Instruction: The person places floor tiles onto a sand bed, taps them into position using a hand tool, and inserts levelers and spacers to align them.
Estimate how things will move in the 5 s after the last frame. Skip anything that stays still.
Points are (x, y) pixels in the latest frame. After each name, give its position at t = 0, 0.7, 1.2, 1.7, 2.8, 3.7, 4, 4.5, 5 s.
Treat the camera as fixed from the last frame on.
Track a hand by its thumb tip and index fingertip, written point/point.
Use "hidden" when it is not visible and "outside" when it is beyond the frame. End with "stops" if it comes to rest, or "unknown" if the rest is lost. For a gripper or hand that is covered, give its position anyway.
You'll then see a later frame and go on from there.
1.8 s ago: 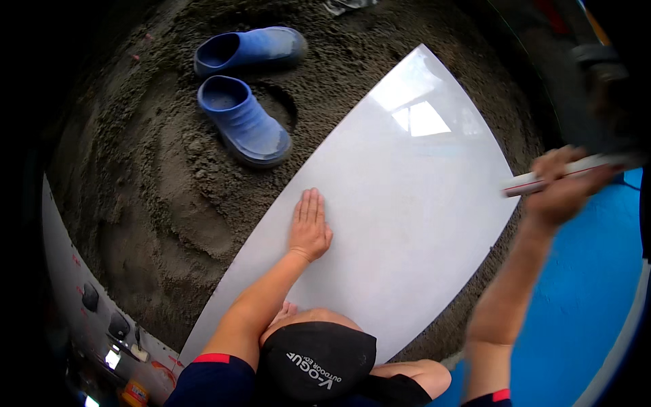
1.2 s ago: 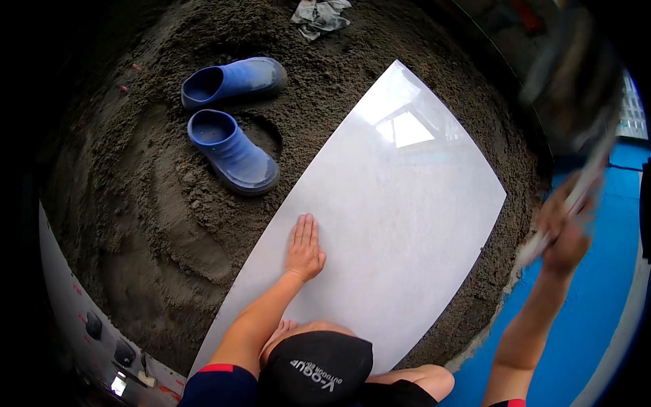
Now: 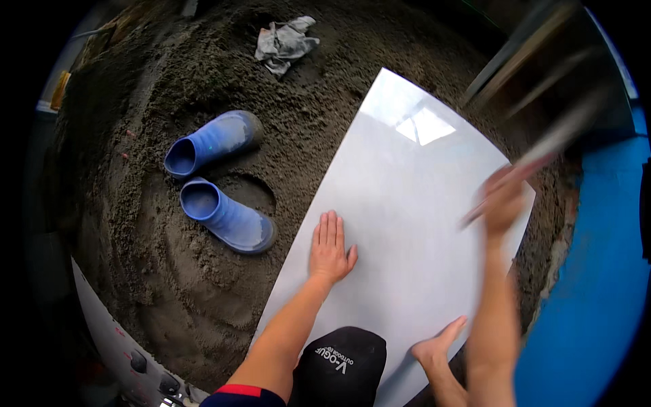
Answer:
red rubber tile beater with white handle: (544, 76) (520, 35) (437, 197) (467, 222) (604, 199) (630, 161) (471, 216) (635, 128) (525, 153)
left hand: (352, 247)/(338, 219) (350, 248)/(337, 218) (344, 250)/(330, 220) (342, 248)/(331, 217) (335, 236)/(327, 206) (338, 241)/(326, 208) (345, 239)/(333, 207) (347, 245)/(333, 213) (354, 245)/(337, 213)
right hand: (485, 178)/(482, 175) (490, 126)/(473, 142) (440, 245)/(432, 263) (451, 255)/(441, 271) (608, 248)/(585, 262) (625, 212)/(603, 219) (446, 253)/(433, 272) (613, 158)/(590, 160) (528, 227)/(512, 247)

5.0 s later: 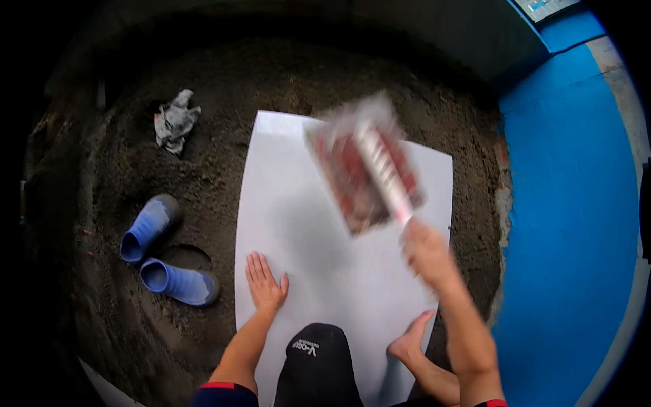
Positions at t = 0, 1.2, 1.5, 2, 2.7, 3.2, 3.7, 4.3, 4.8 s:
red rubber tile beater with white handle: (368, 165) (404, 269) (419, 294) (401, 320) (389, 367) (392, 384) stops
blue ring height gauge with steel ruler: hidden hidden hidden hidden hidden outside outside (417, 405) (408, 332)
right hand: (410, 223)/(405, 243) (411, 313)/(409, 318) (438, 330)/(424, 348) (397, 354)/(393, 363) (374, 391)/(370, 394) outside outside outside/(399, 406) (398, 348)/(396, 339)

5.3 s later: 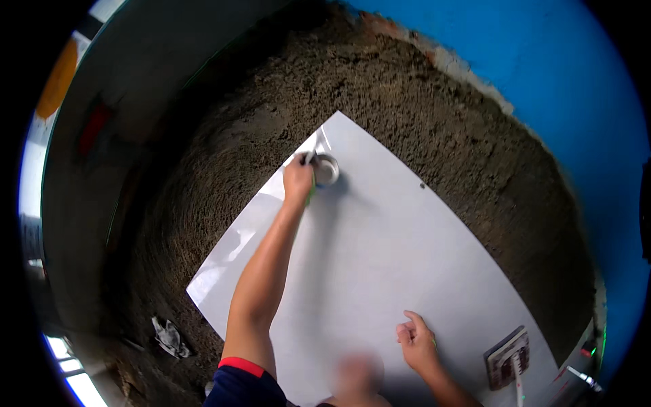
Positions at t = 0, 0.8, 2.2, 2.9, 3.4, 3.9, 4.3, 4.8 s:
red rubber tile beater with white handle: (509, 359) (509, 359) (509, 359) (505, 355) (476, 395) (464, 403) outside outside
blue ring height gauge with steel ruler: (323, 170) (208, 297) (208, 297) (208, 297) hidden hidden hidden hidden
left hand: (314, 157)/(312, 156) (332, 190)/(316, 172) (298, 325)/(281, 312) (310, 303)/(297, 285) (321, 271)/(306, 239) (504, 269)/(519, 252) unknown
right hand: (400, 328)/(406, 316) (395, 324)/(395, 327) (426, 329)/(429, 330) (522, 377)/(522, 380) outside outside outside outside

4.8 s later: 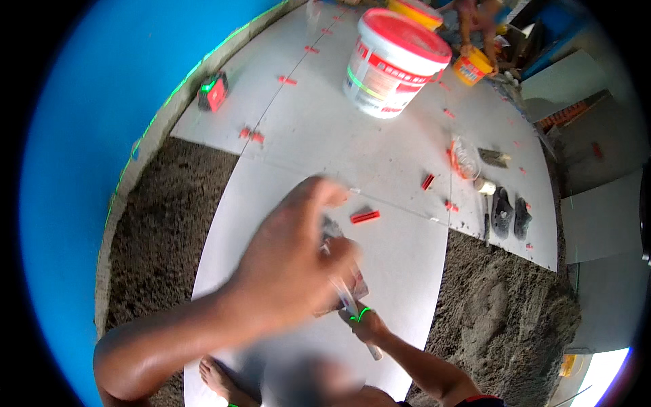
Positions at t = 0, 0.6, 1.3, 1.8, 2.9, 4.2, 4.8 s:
red rubber tile beater with white handle: (344, 280) (328, 259) (329, 265) (330, 269) (356, 304) (433, 293) (404, 286)
left hand: (325, 254)/(325, 207) (203, 245)/(197, 234) (214, 361)/(213, 362) (176, 194)/(180, 190) (353, 238)/(366, 215) (343, 234)/(372, 206) (349, 235)/(377, 209)
right hand: (330, 310)/(338, 300) (347, 298)/(349, 296) (220, 129)/(223, 133) (345, 317)/(356, 320) (337, 359)/(334, 363) (418, 349)/(413, 353) (405, 332)/(396, 343)

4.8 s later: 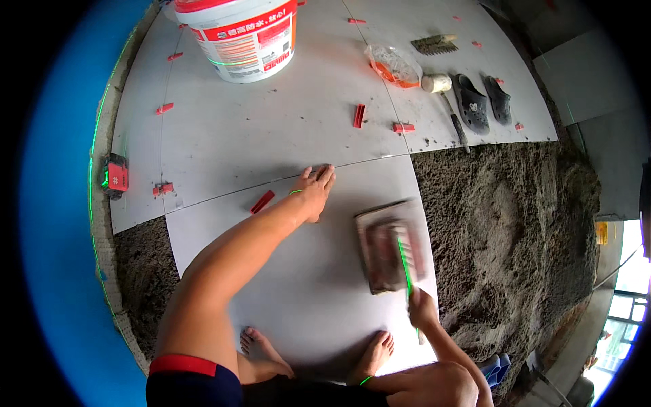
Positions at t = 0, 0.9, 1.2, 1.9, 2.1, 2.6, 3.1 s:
red rubber tile beater with white handle: (392, 247) (402, 195) (257, 243) (186, 248) (239, 243) (240, 237) (294, 250)
red plastic leveler piece: (262, 201) (187, 296) (185, 300) (187, 302) (184, 294) (181, 297) (194, 290)
left hand: (314, 217)/(329, 175) (228, 299)/(220, 282) (225, 301)/(214, 285) (229, 301)/(214, 285) (226, 295)/(210, 278) (224, 298)/(206, 280) (236, 291)/(220, 275)
right hand: (414, 290)/(412, 300) (417, 267)/(417, 253) (294, 260)/(319, 264) (240, 280)/(263, 274) (269, 258)/(289, 254) (273, 251)/(292, 248) (328, 272)/(338, 273)

